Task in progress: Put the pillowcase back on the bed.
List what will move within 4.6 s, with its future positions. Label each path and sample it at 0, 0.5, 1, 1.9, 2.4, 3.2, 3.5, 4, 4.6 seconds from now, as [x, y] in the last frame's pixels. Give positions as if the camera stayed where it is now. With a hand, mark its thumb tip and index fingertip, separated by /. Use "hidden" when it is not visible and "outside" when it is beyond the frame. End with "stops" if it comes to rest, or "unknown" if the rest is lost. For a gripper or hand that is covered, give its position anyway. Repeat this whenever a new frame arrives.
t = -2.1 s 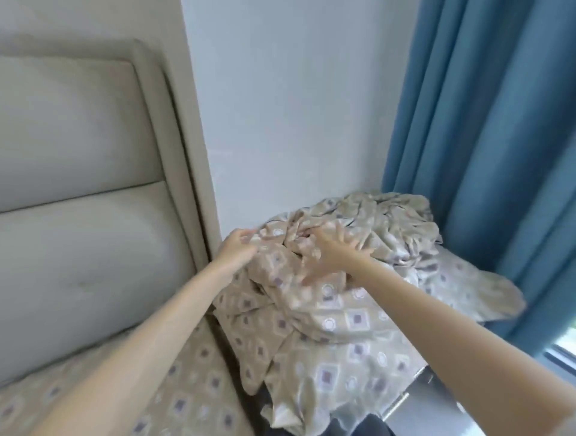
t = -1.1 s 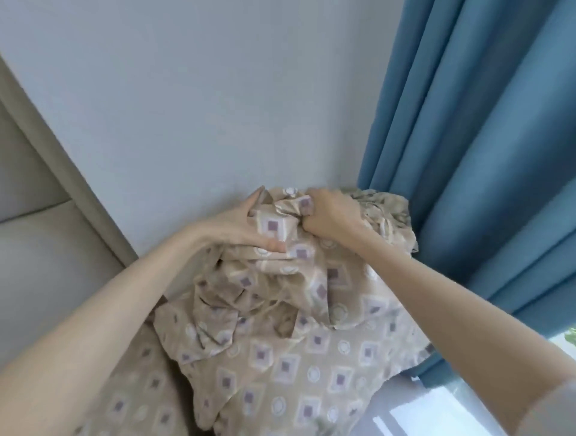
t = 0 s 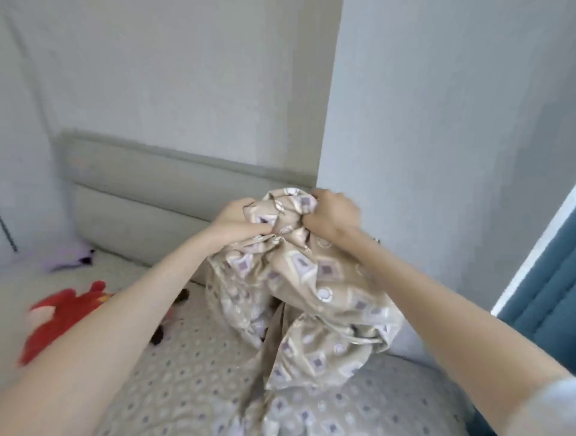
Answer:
crumpled beige patterned cover: [301, 297] outside hidden outside stops
beige diamond-patterned pillow: [360, 409] [360, 409] [360, 409] [360, 409] [360, 409] [348, 365] [351, 371] [365, 357] [282, 341]
left hand: [270, 231]/[266, 219] outside unknown
right hand: [312, 219]/[310, 210] outside unknown

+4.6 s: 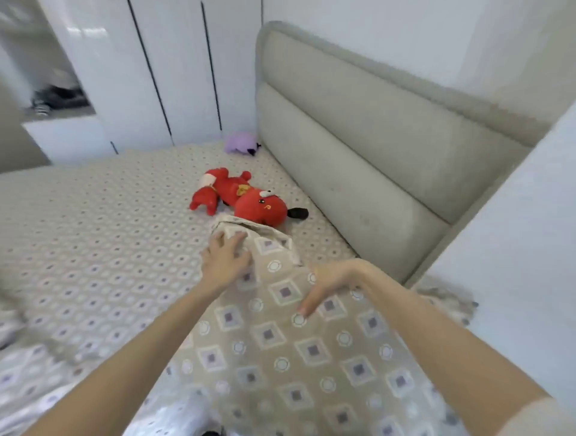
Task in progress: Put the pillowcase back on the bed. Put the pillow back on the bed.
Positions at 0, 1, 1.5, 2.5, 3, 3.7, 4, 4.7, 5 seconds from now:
beige diamond-patterned pillow: [311, 346] [174, 303] [198, 319] [188, 318] [179, 302] [263, 223] [298, 191] [311, 210] [315, 211]
large red plush with black ears: [252, 202] [252, 202] [252, 202] [252, 202] [252, 202] [252, 202] [252, 202] [245, 209] [246, 213]
left hand: [248, 253]/[247, 235] [147, 273]/[149, 259] [176, 297]/[174, 285] [134, 289]/[136, 276] [129, 267]/[135, 254] [220, 213]/[228, 198] [245, 208]/[248, 201] [270, 193]/[262, 184] [267, 195]/[263, 192]
right hand: [300, 317]/[293, 303] [189, 265]/[189, 248] [212, 293]/[215, 282] [191, 293]/[208, 277] [177, 274]/[190, 270] [278, 191]/[295, 198] [315, 174]/[329, 177] [309, 202]/[321, 203] [312, 204]/[325, 206]

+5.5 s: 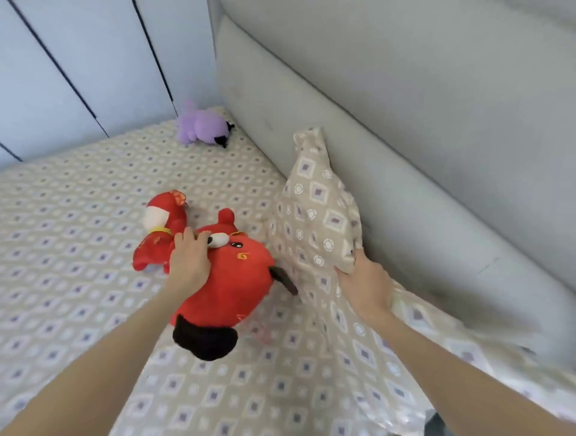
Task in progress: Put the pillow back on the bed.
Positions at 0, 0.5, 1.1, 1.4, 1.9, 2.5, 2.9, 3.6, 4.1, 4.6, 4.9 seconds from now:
beige diamond-patterned pillow: [356, 310] [308, 376] [305, 418] [310, 411] [315, 371] [323, 345] [323, 336] [327, 338] [316, 308] stops
large red plush with black ears: [220, 279] [101, 313] [106, 343] stops
left hand: [198, 249]/[205, 235] [28, 361]/[38, 317] [219, 376]/[239, 381] [250, 391]/[224, 361] [276, 342]/[255, 354] [278, 328]/[255, 325] [287, 288]/[281, 263] [324, 284]/[330, 265] [288, 297]/[299, 274] [106, 416]/[126, 371] outside/[6, 392]
right hand: [339, 263]/[352, 262] [269, 283]/[291, 278] [322, 321]/[351, 288] [363, 347]/[367, 311] [337, 328]/[353, 312] [346, 304]/[370, 302] [358, 296]/[363, 272] [368, 326]/[377, 308] [410, 356]/[406, 334] outside/[320, 418] [204, 434]/[206, 396]

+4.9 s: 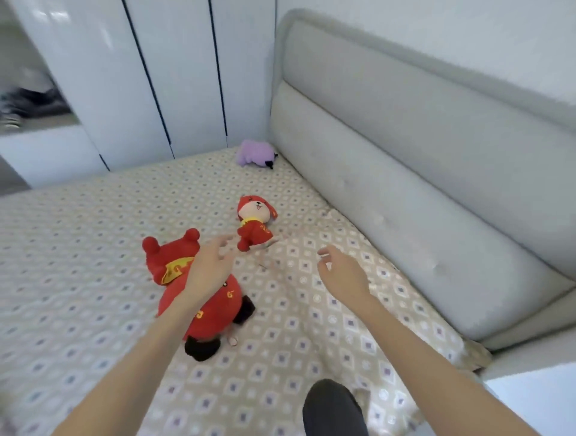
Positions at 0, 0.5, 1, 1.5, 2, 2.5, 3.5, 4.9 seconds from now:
small red dog plush: [255, 221] [255, 221] [255, 221] [247, 223] [201, 229] [202, 245] [207, 237] [207, 237]
purple plush toy: [256, 154] [256, 154] [256, 154] [256, 154] [256, 154] [256, 154] [256, 154] [257, 168]
left hand: [230, 248]/[233, 232] [212, 195]/[214, 188] [227, 185]/[227, 183] [212, 201]/[212, 198] [181, 173]/[180, 169] [194, 184]/[194, 180] [245, 201]/[233, 192] [239, 201]/[238, 194]
right hand: [323, 260]/[318, 252] [275, 192]/[274, 189] [264, 200]/[268, 203] [241, 227]/[245, 227] [199, 228]/[200, 229] [218, 242]/[205, 236] [272, 219]/[266, 205] [263, 164]/[259, 162]

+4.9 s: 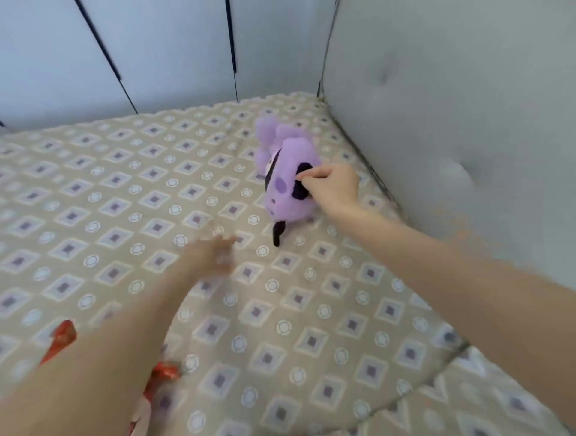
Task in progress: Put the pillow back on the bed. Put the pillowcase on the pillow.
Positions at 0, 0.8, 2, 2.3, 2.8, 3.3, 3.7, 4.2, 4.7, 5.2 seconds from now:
purple plush toy: [288, 175] outside outside stops
left hand: [231, 263]/[234, 237] outside unknown
right hand: [308, 180]/[294, 174] outside unknown

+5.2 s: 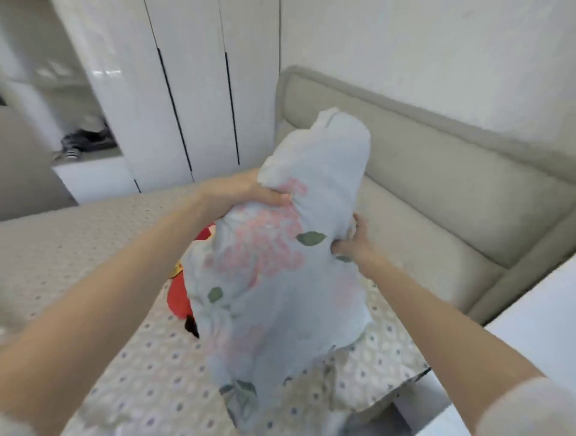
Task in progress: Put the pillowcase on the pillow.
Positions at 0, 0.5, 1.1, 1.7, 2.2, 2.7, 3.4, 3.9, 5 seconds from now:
pale blue floral pillow: [284, 261] [201, 328] [200, 388] [215, 395] [214, 394] [213, 403] [177, 290] [238, 241] [282, 225]
left hand: [294, 203]/[301, 181] [105, 285]/[114, 287] [118, 375]/[103, 358] [166, 393]/[159, 381] [136, 371]/[126, 358] [132, 384]/[123, 362] [111, 291]/[81, 281] [168, 210]/[180, 219] [239, 175]/[232, 182]
right hand: [330, 247]/[344, 220] [208, 247]/[209, 237] [181, 341]/[176, 324] [212, 366]/[206, 351] [183, 352]/[179, 335] [177, 369]/[175, 364] [163, 238]/[164, 241] [246, 159]/[248, 166] [296, 164]/[298, 156]

